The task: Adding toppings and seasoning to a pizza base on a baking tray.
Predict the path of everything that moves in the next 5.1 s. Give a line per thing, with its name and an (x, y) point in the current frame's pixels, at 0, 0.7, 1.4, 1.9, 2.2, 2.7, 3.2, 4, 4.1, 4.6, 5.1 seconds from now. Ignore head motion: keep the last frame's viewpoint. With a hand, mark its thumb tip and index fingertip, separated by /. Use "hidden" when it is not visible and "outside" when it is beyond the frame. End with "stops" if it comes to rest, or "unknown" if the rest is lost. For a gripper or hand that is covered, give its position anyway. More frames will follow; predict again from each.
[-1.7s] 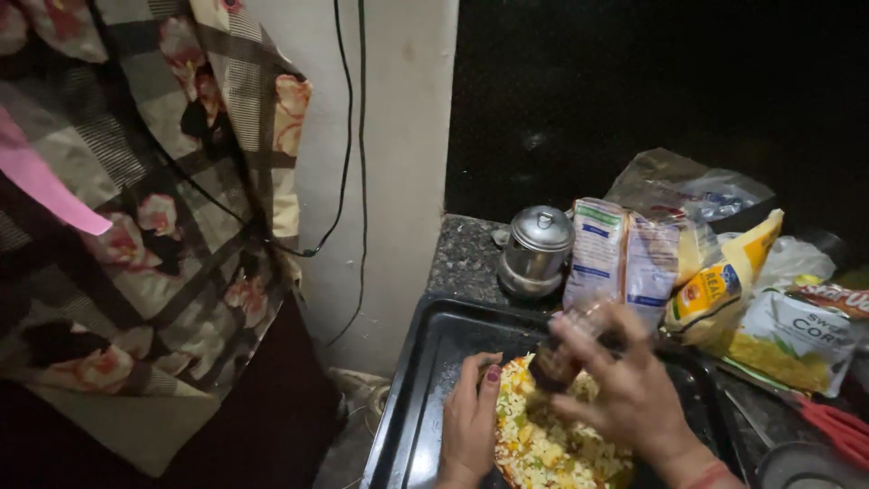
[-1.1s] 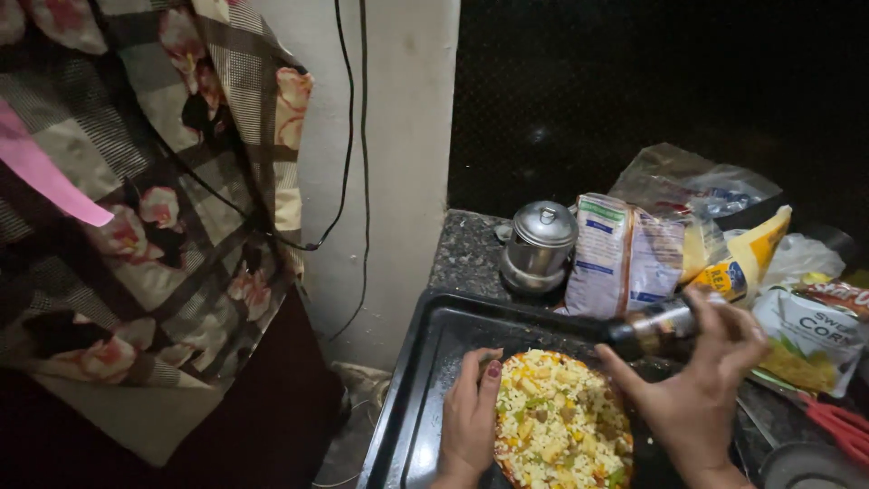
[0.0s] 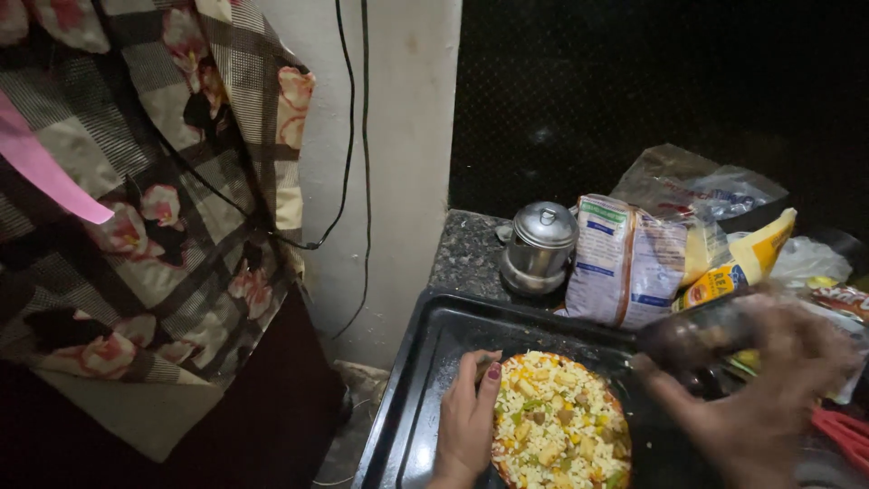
glass seasoning shaker with black cap: (699, 333) (660, 366) (678, 383) (639, 346) (592, 355) (607, 349) (609, 350) (656, 363) (690, 351) (639, 353) (645, 375)
left hand: (492, 366)/(492, 360) (492, 366)/(493, 360) (490, 366)/(491, 361) (495, 368)/(492, 361) (569, 394)/(548, 342) (612, 399)/(606, 343) (622, 400)/(608, 335) (587, 373)/(557, 306) (560, 352)/(544, 308) (540, 344)/(542, 319) (562, 370)/(587, 367)
right hand: (646, 380)/(743, 324) (639, 415)/(693, 338) (620, 432)/(699, 365) (590, 395)/(663, 320) (581, 414)/(609, 330) (634, 394)/(658, 279) (638, 409)/(669, 288) (673, 360)/(714, 300) (674, 367)/(719, 302) (632, 362)/(668, 298) (634, 388)/(701, 330)

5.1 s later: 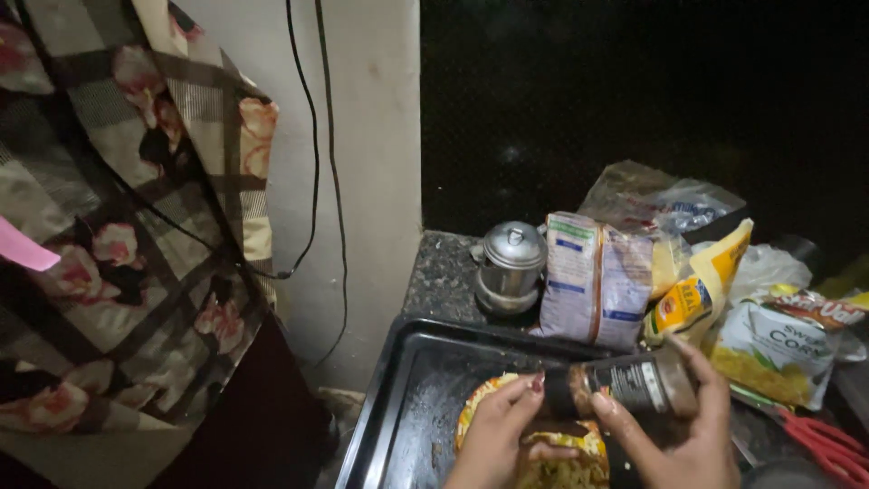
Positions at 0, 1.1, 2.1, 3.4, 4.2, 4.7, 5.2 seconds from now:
glass seasoning shaker with black cap: (618, 387) (565, 392) (567, 406) (637, 387) (562, 365) (551, 374) (524, 420)
left hand: (537, 386)/(564, 381) (554, 436)/(548, 392) (556, 457)/(547, 408) (502, 417)/(503, 365) (487, 418)/(495, 368) (452, 388)/(463, 361) (426, 387)/(454, 369)
right hand: (606, 401)/(670, 340) (558, 426)/(606, 341) (572, 439)/(603, 340) (639, 390)/(686, 355) (569, 367)/(602, 324) (555, 383)/(580, 331) (540, 425)/(549, 364)

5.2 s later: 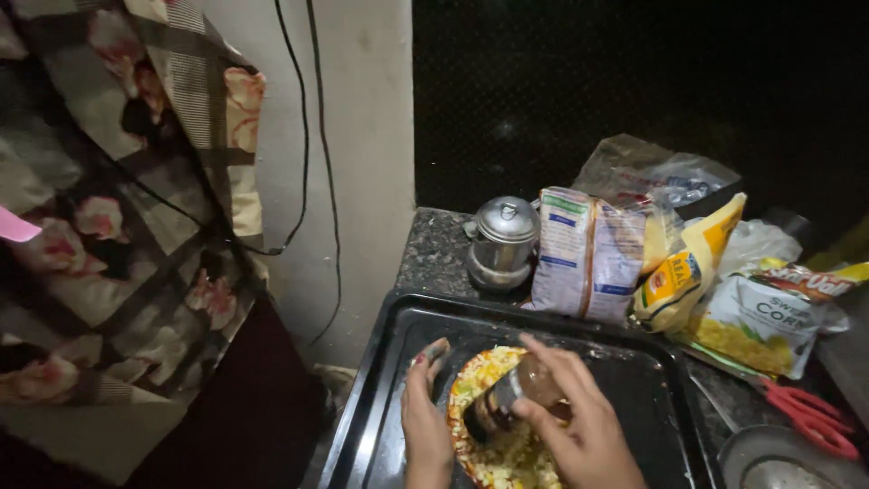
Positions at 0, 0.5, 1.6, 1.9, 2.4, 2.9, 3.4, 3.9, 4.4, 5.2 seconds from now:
glass seasoning shaker with black cap: (513, 394) (556, 391) (615, 402) (624, 407) (599, 378) (537, 372) (530, 403) (563, 416) (645, 407) (642, 348)
left hand: (418, 363)/(446, 346) (430, 385)/(451, 356) (454, 397)/(457, 361) (455, 397)/(459, 362) (452, 396)/(456, 361) (445, 396)/(453, 362) (434, 391)/(452, 357) (429, 392)/(446, 357) (431, 394)/(449, 359) (443, 394)/(452, 359)
right hand: (529, 398)/(540, 339) (568, 407)/(581, 349) (649, 415)/(679, 366) (643, 421)/(669, 371) (624, 389)/(659, 343) (545, 384)/(567, 331) (551, 417)/(568, 357) (568, 431)/(588, 379) (655, 423)/(678, 376) (640, 364)/(672, 325)

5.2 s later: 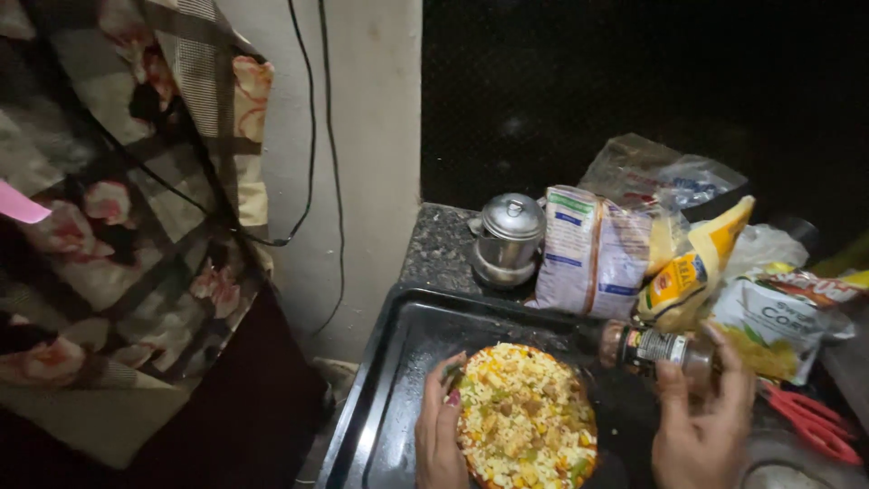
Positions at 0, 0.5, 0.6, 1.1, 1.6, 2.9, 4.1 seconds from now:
glass seasoning shaker with black cap: (648, 348) (544, 328) (540, 328) (505, 379) (545, 414) (610, 367) (639, 341)
left hand: (447, 391)/(456, 356) (445, 390)/(454, 355) (444, 390)/(455, 354) (427, 379)/(437, 352) (437, 383)/(441, 353) stops
right hand: (645, 364)/(678, 325) (554, 339)/(577, 301) (552, 335)/(575, 298) (532, 381)/(537, 331) (590, 412)/(593, 364) (651, 382)/(677, 338) (647, 368)/(672, 327)

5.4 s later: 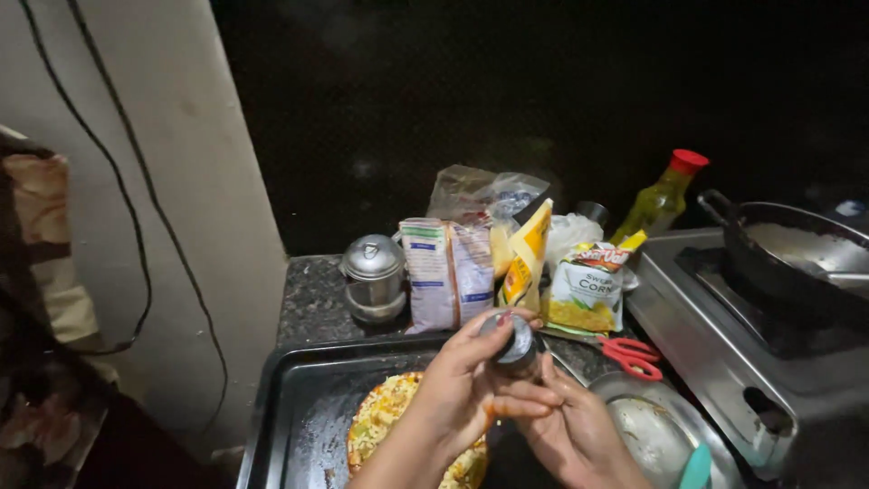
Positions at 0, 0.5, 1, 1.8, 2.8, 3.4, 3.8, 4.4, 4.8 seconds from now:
glass seasoning shaker with black cap: (509, 346) (635, 346) (683, 324) (738, 354) stops
left hand: (502, 325)/(530, 320) (633, 317)/(637, 321) (668, 305)/(662, 301) outside outside outside outside outside (759, 256)/(713, 270)
right hand: (553, 355)/(528, 351) (696, 318)/(649, 327) (722, 272)/(681, 305) outside outside outside outside outside (804, 272)/(781, 266)

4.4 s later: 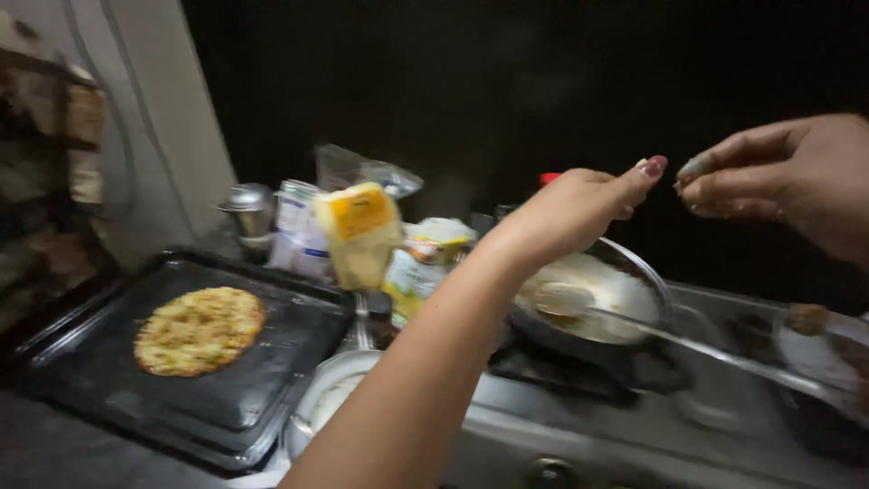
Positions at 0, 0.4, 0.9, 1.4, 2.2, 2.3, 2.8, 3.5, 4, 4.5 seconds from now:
left hand: (660, 168)/(631, 205) (385, 204)/(418, 230) (247, 260)/(270, 273) (216, 282)/(243, 285) (218, 295)/(242, 290) (219, 295)/(241, 289) (211, 292)/(235, 282) (206, 289)/(230, 282) stops
right hand: (699, 182)/(695, 183) (445, 235)/(450, 233) (304, 268)/(307, 266) (253, 293)/(262, 286) (258, 260)/(267, 255) (256, 261)/(264, 256) (241, 273)/(247, 262) (302, 286)/(307, 280) (271, 312)/(280, 304) (287, 294)/(284, 297)

